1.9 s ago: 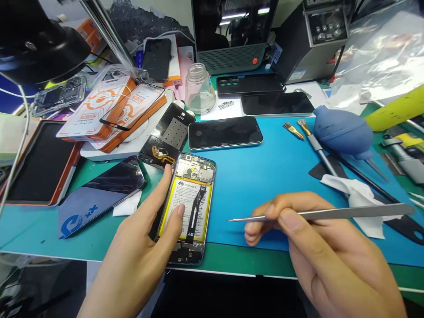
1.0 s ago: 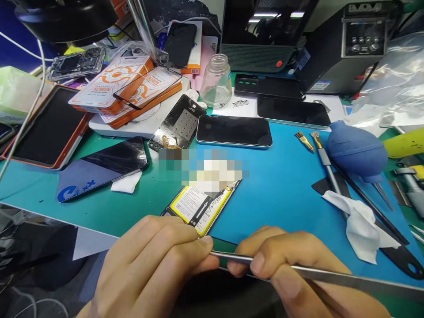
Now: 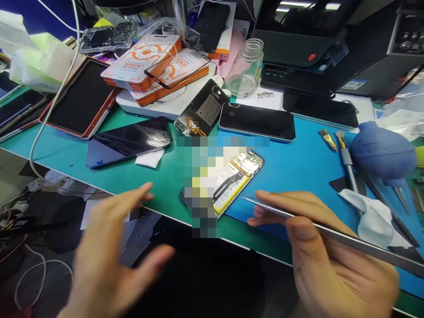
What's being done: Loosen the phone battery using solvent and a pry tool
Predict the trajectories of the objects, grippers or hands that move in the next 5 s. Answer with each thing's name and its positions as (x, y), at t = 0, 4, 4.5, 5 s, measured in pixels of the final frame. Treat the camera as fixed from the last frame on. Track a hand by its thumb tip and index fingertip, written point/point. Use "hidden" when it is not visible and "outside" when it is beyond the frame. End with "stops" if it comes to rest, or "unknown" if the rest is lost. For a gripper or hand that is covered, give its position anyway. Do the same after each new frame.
opened phone with yellow-edged battery: (223, 184) (224, 166) stops
long metal tweezers: (335, 234) (260, 231) (256, 235) (259, 233)
left hand: (160, 229)/(143, 180) (220, 218)/(209, 166) (225, 222)/(208, 169) (207, 203)/(193, 157)
right hand: (282, 210)/(265, 200) (237, 213)/(226, 214) (233, 218)/(223, 217) (227, 214)/(230, 201)

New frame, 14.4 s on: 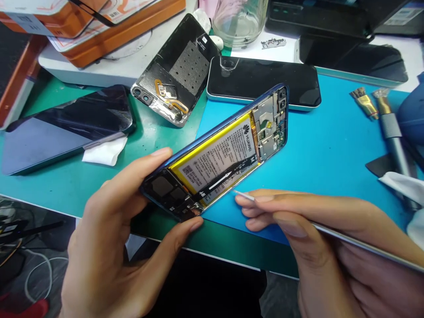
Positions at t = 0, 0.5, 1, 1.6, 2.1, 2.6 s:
long metal tweezers: hidden (328, 229) (337, 221) (339, 222) hidden hidden
left hand: (187, 211)/(154, 148) (185, 218)/(154, 152) (191, 219)/(167, 151) (195, 218)/(155, 151) (193, 213)/(161, 148) (195, 218)/(158, 152)

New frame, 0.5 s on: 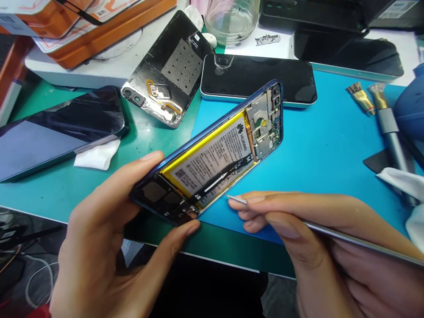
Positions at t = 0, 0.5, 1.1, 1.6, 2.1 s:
long metal tweezers: (326, 231) (335, 222) (337, 222) hidden hidden
left hand: (181, 221)/(144, 155) (188, 221)/(156, 154) (191, 220)/(147, 154) (190, 216)/(153, 150) (192, 220)/(147, 155)
right hand: (259, 210)/(246, 211) (279, 200)/(253, 200) (283, 193)/(260, 204) unknown

